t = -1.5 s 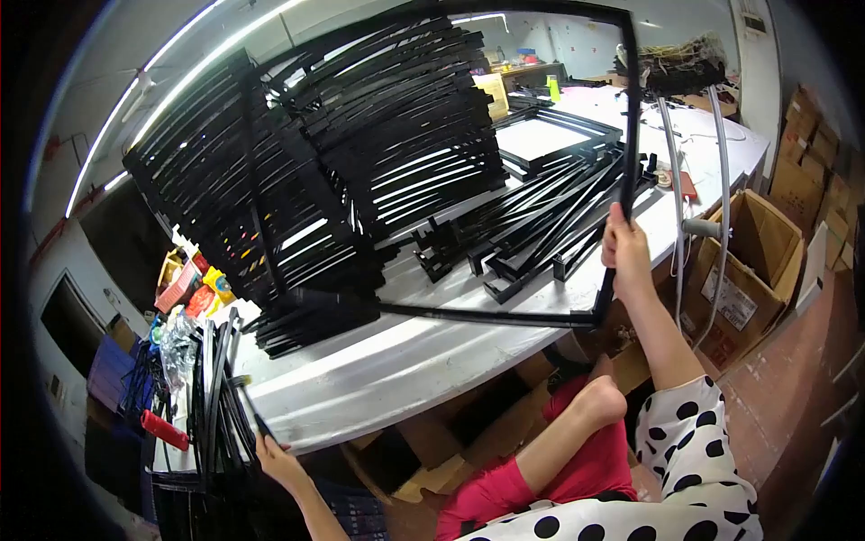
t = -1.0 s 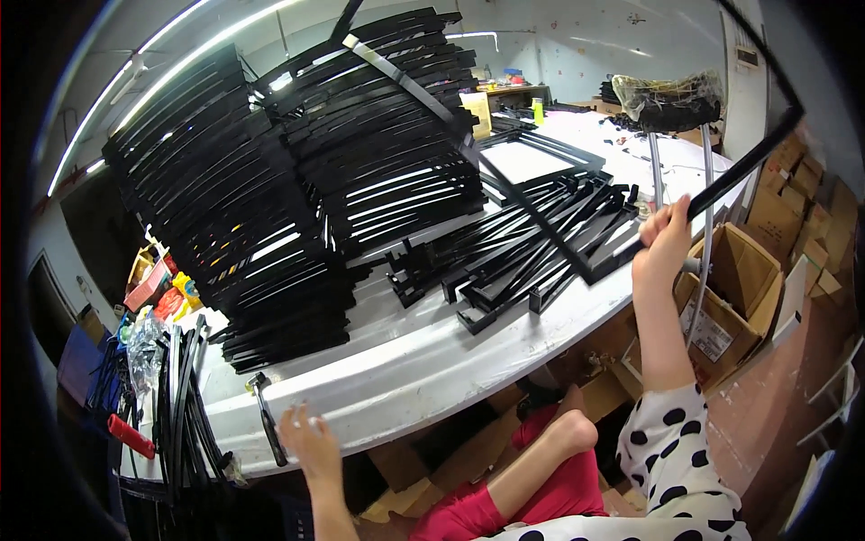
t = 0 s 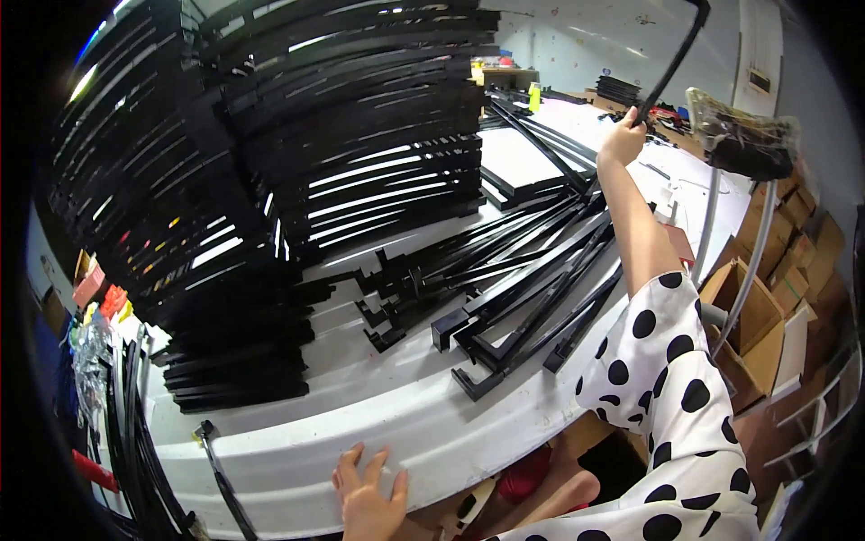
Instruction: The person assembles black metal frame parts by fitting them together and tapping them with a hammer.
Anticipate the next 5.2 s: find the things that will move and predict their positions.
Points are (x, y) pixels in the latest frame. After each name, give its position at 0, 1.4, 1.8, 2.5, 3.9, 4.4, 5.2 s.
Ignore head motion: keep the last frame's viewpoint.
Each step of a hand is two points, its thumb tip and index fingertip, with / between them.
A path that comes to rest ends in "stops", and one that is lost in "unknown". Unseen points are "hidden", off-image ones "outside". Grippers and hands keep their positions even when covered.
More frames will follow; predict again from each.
black rectangular metal frame: (574, 61) (539, 152) stops
right hand: (632, 106)/(625, 123) (513, 176)/(516, 169) (518, 197)/(518, 176) (501, 209)/(498, 180) (502, 183)/(513, 173) stops

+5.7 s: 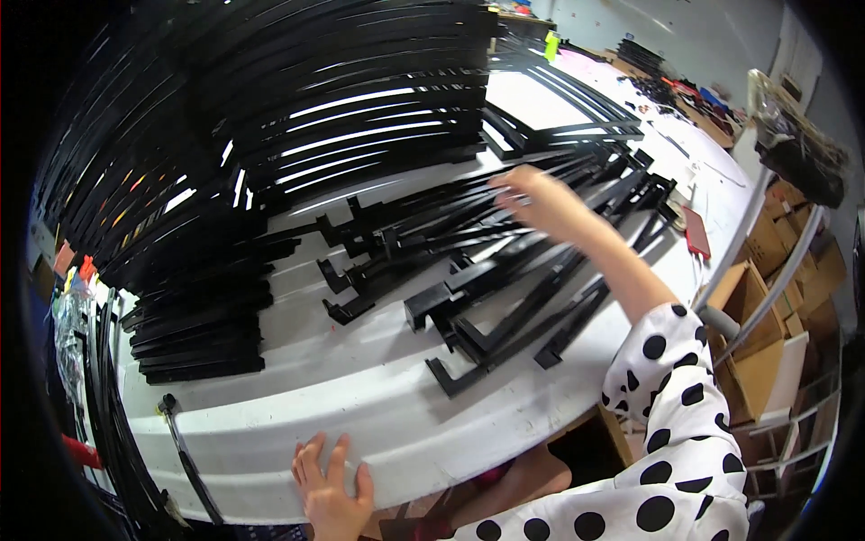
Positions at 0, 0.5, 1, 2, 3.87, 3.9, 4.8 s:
black metal bar with bent ends: hidden hidden hidden hidden (104, 408) (105, 411) (93, 391)
left hand: (359, 477)/(344, 446) (345, 451)/(336, 423) (351, 451)/(339, 427) (364, 448)/(352, 426) (120, 483)/(126, 492) (120, 483)/(130, 496) (167, 460)/(181, 464)

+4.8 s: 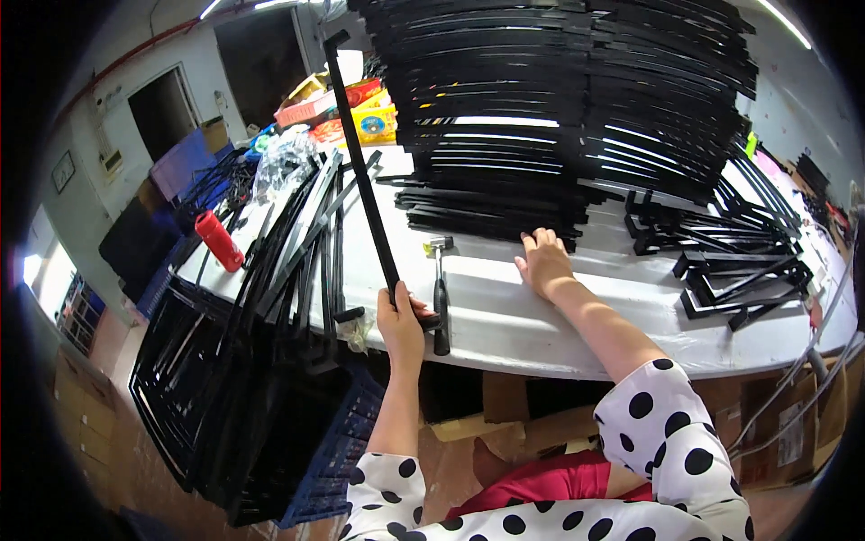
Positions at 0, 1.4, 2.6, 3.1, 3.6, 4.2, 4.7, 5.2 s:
black metal bar with bent ends: (365, 183) (391, 272) (441, 337) (433, 292) (366, 211) (234, 233) (268, 218) (300, 198)
straight black metal bar: (493, 235) (539, 445) (558, 488) (579, 478) (600, 469) (544, 374) (568, 389) (553, 417)
left hand: (399, 285)/(409, 297) (417, 378)/(427, 379) (453, 432)/(450, 439) (441, 426)/(440, 426) (409, 426)/(419, 438) (333, 418)/(348, 417) (357, 419)/(373, 423) (354, 412)/(367, 415)
right hand: (516, 261)/(525, 235) (619, 470)/(605, 445) (641, 482)/(622, 470) (643, 471)/(615, 457) (631, 472)/(619, 454) (701, 301)/(693, 303) (701, 310)/(700, 312) (714, 372)/(706, 356)

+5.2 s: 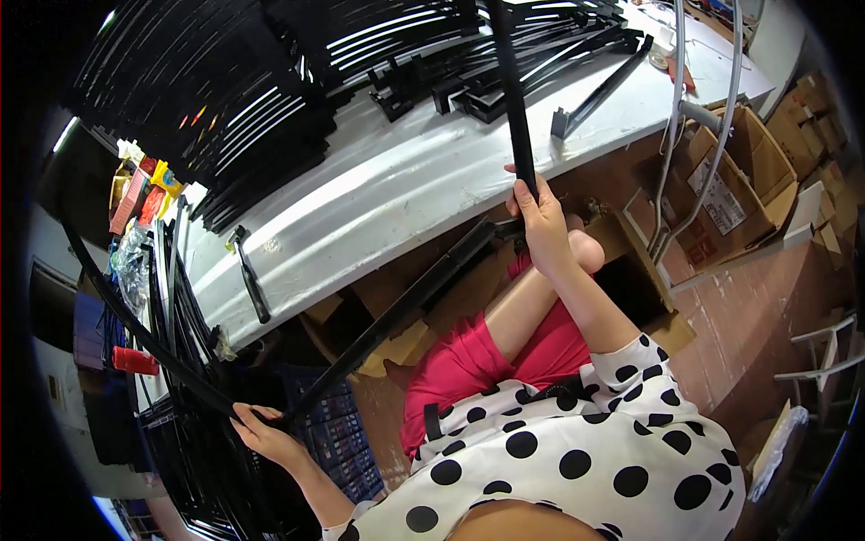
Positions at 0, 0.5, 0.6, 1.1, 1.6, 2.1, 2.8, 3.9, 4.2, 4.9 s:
black metal bar with bent ends: (115, 304) (115, 317) (114, 317) (92, 332) hidden hidden hidden hidden hidden hidden
straight black metal bar: (396, 311) (398, 329) (398, 328) (388, 335) (339, 347) (285, 368) (151, 318) (181, 202) (166, 221) (151, 235)
black metal bar with bent ends: (514, 95) (500, 95) (501, 95) (497, 95) (496, 84) (492, 1) (439, 132) (448, 152) (444, 158) (442, 166)
left hand: (235, 406)/(249, 403) (227, 414)/(243, 414) (227, 414)/(242, 413) (210, 421)/(226, 420) (140, 408)/(158, 408) (116, 410)/(133, 409) unknown
right hand: (518, 180)/(504, 169) (510, 186)/(495, 174) (511, 185)/(496, 173) (508, 190)/(495, 174) (502, 206)/(486, 190) (496, 199)/(477, 188) (315, 267)/(316, 287) (337, 230)/(325, 239) (333, 245)/(325, 255) (315, 266)/(307, 244)

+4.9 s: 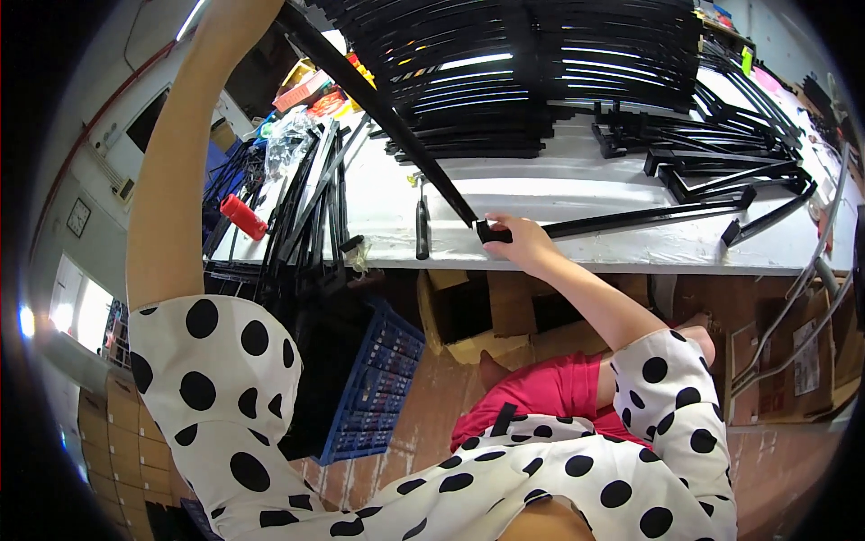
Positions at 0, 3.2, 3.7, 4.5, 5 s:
small hammer with black handle: (422, 216) (422, 216) (422, 216) (382, 216) hidden
straight black metal bar: (389, 122) (428, 114) (434, 119) (416, 114) (427, 96)
black metal bar with bent ends: (635, 218) (629, 223) (627, 223) (609, 218) (650, 227)
left hand: outside (482, 218)/(483, 219) (480, 224)/(480, 222) (389, 218)/(389, 219) (111, 59)/(125, 28)

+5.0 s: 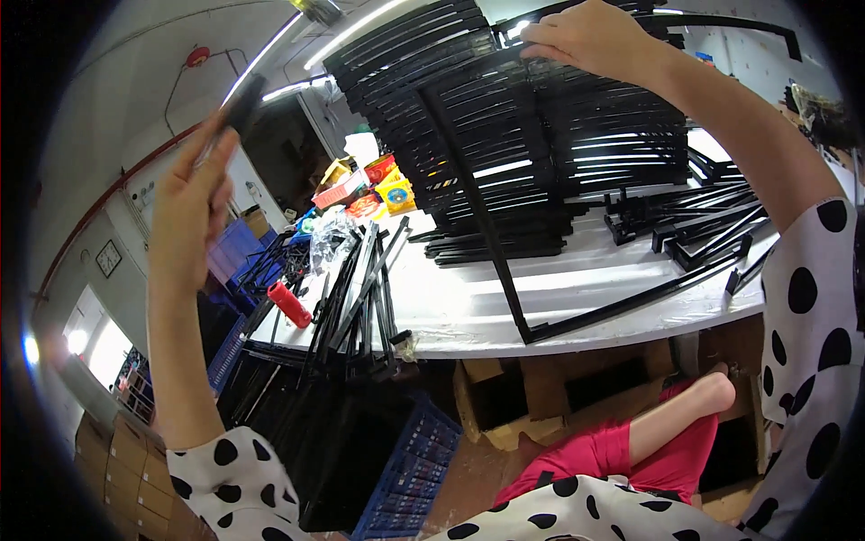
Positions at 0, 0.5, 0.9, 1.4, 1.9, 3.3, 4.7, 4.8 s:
small hammer with black handle: (257, 81) (355, 121) (334, 129) (435, 304) (449, 299) stops
black metal bar with bent ends: (629, 23) (635, 37) (627, 46) (740, 89) (798, 129) (725, 291) (733, 300) (732, 288)
straight black metal bar: (482, 219) (493, 215) (490, 220) (438, 157) (429, 213) hidden hidden hidden
black metal bar with bent ends: (649, 296) (658, 303) (651, 305) (633, 277) (530, 367) (519, 316) (531, 330) (533, 327)
straight black metal bar: hidden hidden hidden hidden hidden (503, 259) (623, 366) (624, 362)
left hand: (231, 138)/(232, 109) (286, 140)/(290, 111) (310, 182)/(312, 149) (430, 319)/(425, 309) (512, 363)/(474, 332) (505, 400)/(508, 409) (511, 392)/(517, 393) (519, 387)/(525, 391)
right hand: (534, 64)/(542, 39) (544, 66)/(546, 50) (543, 72)/(546, 54) outside outside (547, 257)/(546, 250) (662, 403)/(647, 427) (667, 396)/(652, 425)

